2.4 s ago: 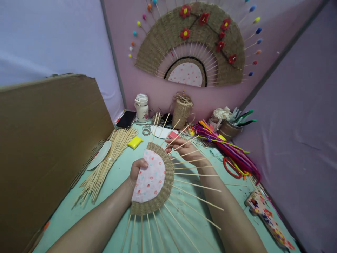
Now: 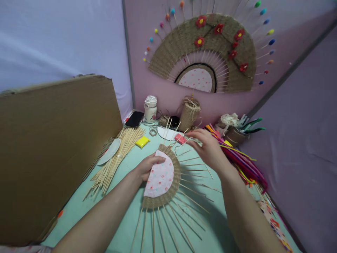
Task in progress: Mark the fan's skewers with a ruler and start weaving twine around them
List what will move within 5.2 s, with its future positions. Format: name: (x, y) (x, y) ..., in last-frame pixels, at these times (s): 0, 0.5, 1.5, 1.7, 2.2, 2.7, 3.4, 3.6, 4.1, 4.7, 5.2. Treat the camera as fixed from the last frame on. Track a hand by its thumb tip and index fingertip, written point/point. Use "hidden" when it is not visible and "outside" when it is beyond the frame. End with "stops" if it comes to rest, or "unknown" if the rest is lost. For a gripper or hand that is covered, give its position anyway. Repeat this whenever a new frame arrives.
semicircular skewer fan with woven twine: (165, 177) (167, 182) (165, 191) (168, 197) (167, 194) (170, 194) (173, 196) (173, 196) (173, 196) (170, 190) (158, 170)
left hand: (166, 162)/(166, 157) (170, 165)/(168, 157) (167, 155)/(169, 157) (170, 158)/(172, 160) (169, 157)/(171, 159) (166, 157)/(171, 157) (171, 160)/(173, 161) (171, 159)/(172, 161) (171, 158)/(171, 159) (166, 154)/(167, 154) (147, 141)/(147, 141)
right hand: (188, 140)/(186, 137) (170, 147)/(173, 149) unknown

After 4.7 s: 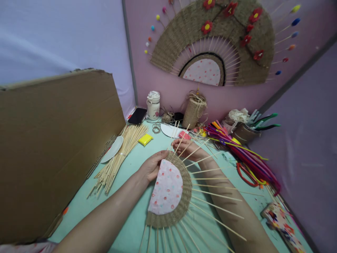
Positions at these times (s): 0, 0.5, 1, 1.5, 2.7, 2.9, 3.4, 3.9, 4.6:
semicircular skewer fan with woven twine: (174, 190) (162, 168) (167, 179) (170, 184) (170, 184) (170, 184) (170, 185) (168, 179) (213, 140)
left hand: (170, 152)/(170, 153) (150, 139)/(150, 139) (161, 146)/(159, 146) (164, 148)/(164, 147) (166, 149)/(158, 145) (166, 152)/(159, 145) (165, 152)/(160, 145) (161, 146)/(156, 138) (235, 164)/(249, 155)
right hand: (174, 146)/(173, 145) (194, 134)/(194, 133) (194, 134)/(192, 132) (172, 150)/(164, 144) (171, 152)/(163, 145) (171, 152)/(164, 144) (169, 151)/(164, 140) (187, 141)/(182, 129) (242, 162)/(234, 144)

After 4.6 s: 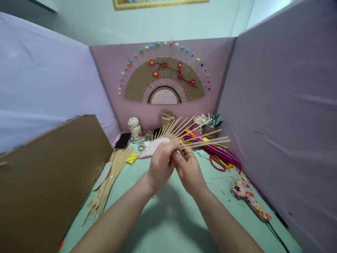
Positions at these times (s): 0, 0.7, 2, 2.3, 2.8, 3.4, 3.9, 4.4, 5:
semicircular skewer fan with woven twine: (161, 145) (167, 155) (150, 163) (151, 164) (151, 164) (150, 166) stops
left hand: (178, 155)/(178, 148) (180, 190)/(177, 184) (169, 169)/(170, 164) (170, 170)/(170, 164) (168, 168)/(170, 165) (174, 174)/(172, 173) (175, 176)/(175, 174) (177, 176)/(176, 172) (178, 177)/(177, 173)
right hand: (174, 152)/(175, 144) (190, 165)/(188, 164) (179, 173)/(177, 173) (179, 174)/(176, 175) (180, 173)/(177, 173) (177, 178)/(173, 176) (179, 178)/(176, 177) (179, 174)/(180, 176) (179, 175)/(183, 174)

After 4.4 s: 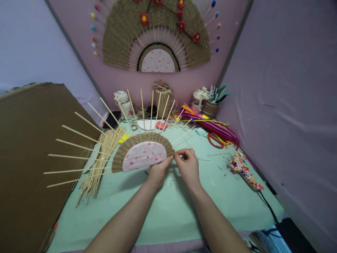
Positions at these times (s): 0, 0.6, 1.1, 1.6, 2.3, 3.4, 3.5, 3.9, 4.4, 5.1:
semicircular skewer fan with woven twine: (143, 150) (145, 148) (146, 145) (145, 145) (145, 145) (147, 142) (147, 142) (142, 141) (141, 145) (149, 156)
left hand: (174, 156)/(172, 151) (175, 157)/(174, 153) (173, 154)/(172, 154) (170, 154)/(168, 153) (171, 155)/(171, 154) (167, 154)/(168, 151) (168, 154)/(169, 151) (169, 154)/(169, 151) (170, 154)/(168, 154) (179, 147)/(180, 148)
right hand: (176, 154)/(177, 155) (176, 155)/(180, 153) (176, 156)/(180, 153) (173, 156)/(173, 153) (172, 157)/(172, 158) (173, 158)/(171, 157) (173, 158)/(171, 156) (173, 158)/(172, 161) (173, 155)/(172, 161) (186, 151)/(184, 152)

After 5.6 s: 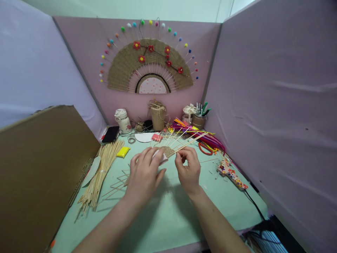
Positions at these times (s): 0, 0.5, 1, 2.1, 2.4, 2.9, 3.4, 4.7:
semicircular skewer fan with woven twine: (155, 155) (141, 164) (151, 197) (150, 195) (150, 195) (151, 196) (151, 197) (152, 198)
floral patterned glue gun: (230, 172) (230, 172) (230, 172) (229, 170) (229, 171) (209, 163) (186, 171) (181, 172)
left hand: (162, 168)/(164, 153) (162, 149)/(166, 146) (164, 184)/(166, 183) (173, 181)/(174, 186) (173, 185)/(174, 187) (172, 189)/(174, 190) (170, 194)/(175, 182) (171, 193)/(175, 184)
right hand: (179, 155)/(177, 157) (177, 136)/(176, 138) (179, 174)/(179, 178) (226, 174)/(230, 168) (229, 175)/(232, 169) (209, 174)/(211, 177) (187, 176)/(198, 187) (182, 178)/(191, 185)

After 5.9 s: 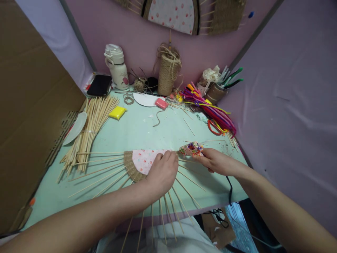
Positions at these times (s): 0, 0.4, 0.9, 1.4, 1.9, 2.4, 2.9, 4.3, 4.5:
right hand: (191, 157)/(198, 162) (191, 157)/(198, 162) (190, 158)/(195, 163) (191, 159)/(199, 163) (195, 162)/(193, 159) (196, 159)/(194, 158) (195, 160)/(193, 159) stops

